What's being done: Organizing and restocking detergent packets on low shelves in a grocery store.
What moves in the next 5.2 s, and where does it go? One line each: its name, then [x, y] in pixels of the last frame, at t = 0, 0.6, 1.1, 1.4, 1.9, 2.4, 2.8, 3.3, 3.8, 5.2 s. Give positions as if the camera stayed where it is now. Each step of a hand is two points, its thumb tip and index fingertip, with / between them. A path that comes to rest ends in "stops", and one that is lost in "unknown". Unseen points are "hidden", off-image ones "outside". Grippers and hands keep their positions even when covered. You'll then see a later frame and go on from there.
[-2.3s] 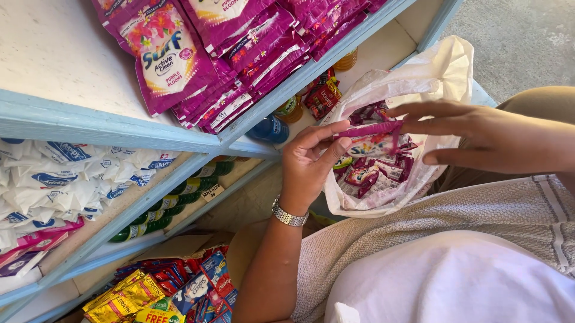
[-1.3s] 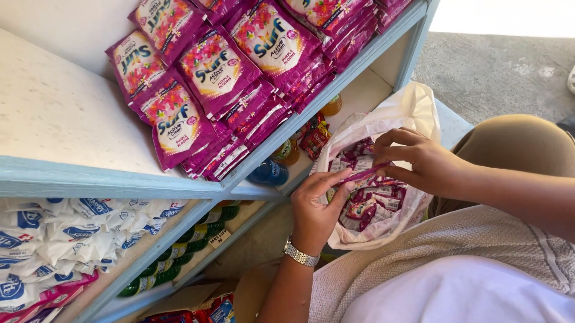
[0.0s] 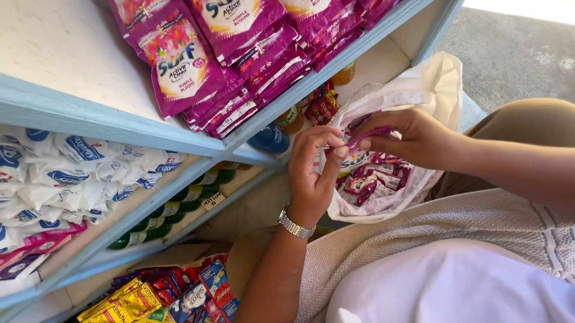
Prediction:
purple Surf detergent sachet strip: [363, 144] [394, 148] [351, 177] [344, 164] [368, 151] [384, 163] [384, 173] [388, 170] [381, 144] outside
left hand: [345, 148]/[338, 143] [331, 146]/[352, 145] [312, 137]/[314, 123] [322, 144]/[319, 135] [337, 173]/[348, 135] [377, 165]/[384, 162] [375, 169]/[385, 170] [385, 181]/[382, 164] [345, 148]/[358, 146] outside
right hand: [364, 150]/[352, 141] [417, 148]/[402, 141] [396, 235]/[382, 228] [382, 207]/[366, 203] [379, 148]/[373, 142] [377, 136]/[370, 133] [373, 151]/[370, 146] [388, 136]/[379, 143] [404, 119]/[395, 125] outside

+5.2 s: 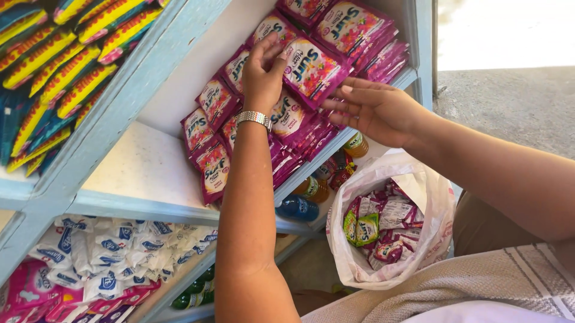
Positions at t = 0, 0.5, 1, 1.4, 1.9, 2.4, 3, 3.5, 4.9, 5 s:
left hand: [284, 54]/[276, 34] [321, 59]/[305, 37] unknown
right hand: [348, 88]/[334, 81] [350, 100]/[330, 81] [340, 154]/[334, 149] [376, 205]/[373, 192] [380, 207]/[375, 194] [388, 210]/[384, 206] [388, 213]/[382, 210] [384, 213]/[377, 205] [354, 200]/[338, 184] [354, 196]/[343, 184]

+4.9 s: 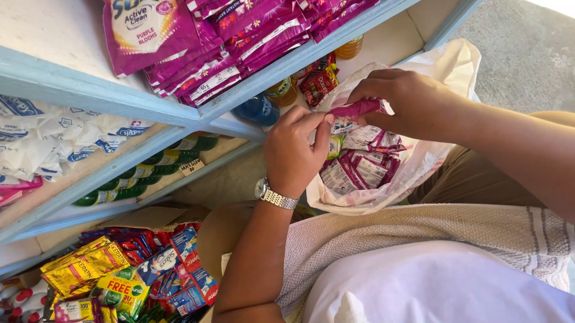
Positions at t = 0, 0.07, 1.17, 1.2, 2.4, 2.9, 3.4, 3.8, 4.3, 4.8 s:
purple Surf detergent sachet strip: [356, 111] [356, 110] [355, 122] [355, 121] [357, 124] [353, 116] [349, 112] [368, 74] [372, 85] [360, 98]
left hand: [331, 119]/[327, 118] [331, 119]/[328, 117] [345, 127]/[342, 117] [344, 128]/[343, 118] [345, 125]/[347, 112] [343, 112]/[339, 107] [313, 97]/[319, 75] [318, 103]/[367, 101] [354, 117]/[375, 110] [293, 80]/[364, 76]
right hand: [364, 126]/[350, 99] [365, 121]/[355, 101] [370, 114]/[365, 108] [370, 115]/[365, 108] [372, 117]/[363, 110] [371, 114]/[356, 93] [351, 111]/[348, 99] [376, 39]/[371, 35] [378, 36]/[369, 29] [368, 98]/[347, 90]

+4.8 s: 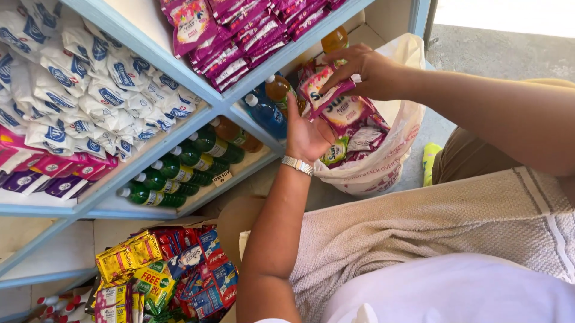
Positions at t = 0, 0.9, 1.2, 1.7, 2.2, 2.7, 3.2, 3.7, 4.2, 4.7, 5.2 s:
purple Surf detergent sachet strip: [334, 97] [312, 80] [314, 104] [332, 103] [336, 88] [336, 100] [345, 90] [355, 81] [360, 101] [363, 98] [346, 86]
left hand: [287, 91]/[337, 85] [304, 72]/[306, 63] [296, 88]/[313, 84] [323, 104]/[330, 99] [335, 102]/[330, 82] [309, 87]/[324, 87] [330, 98]/[332, 91] [338, 106]/[342, 98] [352, 107]/[352, 94] [354, 110]/[358, 97] [316, 92]/[326, 92]
right hand: [341, 97]/[323, 91] [331, 90]/[318, 66] [324, 110]/[320, 92] [345, 89]/[341, 104] [357, 102]/[344, 99] [357, 113]/[351, 108] [359, 84]/[361, 58] [366, 56]/[360, 48] [358, 74]/[350, 68] [359, 62]/[355, 65] [364, 64]/[359, 48]

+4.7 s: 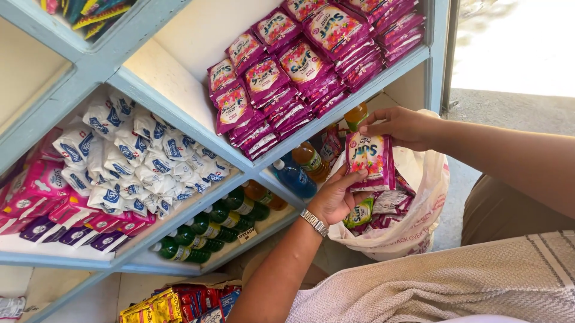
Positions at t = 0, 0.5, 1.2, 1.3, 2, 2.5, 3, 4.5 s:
purple Surf detergent sachet strip: [369, 160] [353, 150] [339, 153] [338, 156] [335, 159] [316, 100] [294, 56] [289, 57]
left hand: [361, 171]/[365, 159] [325, 155]/[335, 153] [318, 165]/[316, 154] [314, 165]/[315, 158] [309, 164]/[308, 149] [295, 97]/[284, 72] [278, 49]/[277, 32] [324, 66]/[313, 36]
right hand: [363, 130]/[360, 131] [368, 131]/[363, 117] [364, 145]/[356, 139] [362, 145]/[359, 142] [364, 147]/[363, 145] [352, 110]/[355, 105] [327, 67]/[319, 53] [338, 95]/[330, 94]

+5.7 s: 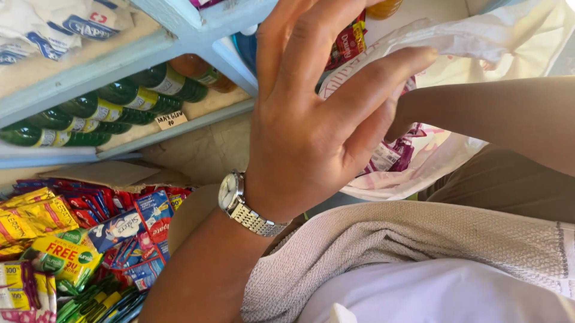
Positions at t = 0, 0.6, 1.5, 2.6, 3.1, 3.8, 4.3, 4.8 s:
purple Surf detergent sachet strip: hidden hidden [426, 88] [404, 81] [425, 96] [470, 73] [438, 78] [449, 74]
left hand: [359, 103]/[405, 64] [368, 96]/[393, 70] [365, 129]/[397, 62] [374, 36]/[368, 32] [392, 44]/[388, 60] [351, 22]/[380, 21] [377, 38]/outside [415, 61]/[418, 15]
right hand: [385, 130]/[370, 127] [377, 121]/[363, 121] [519, 31]/[503, 21] [439, 62]/[425, 54] [430, 95]/[387, 55] [493, 35]/outside [495, 22]/outside [487, 21]/outside

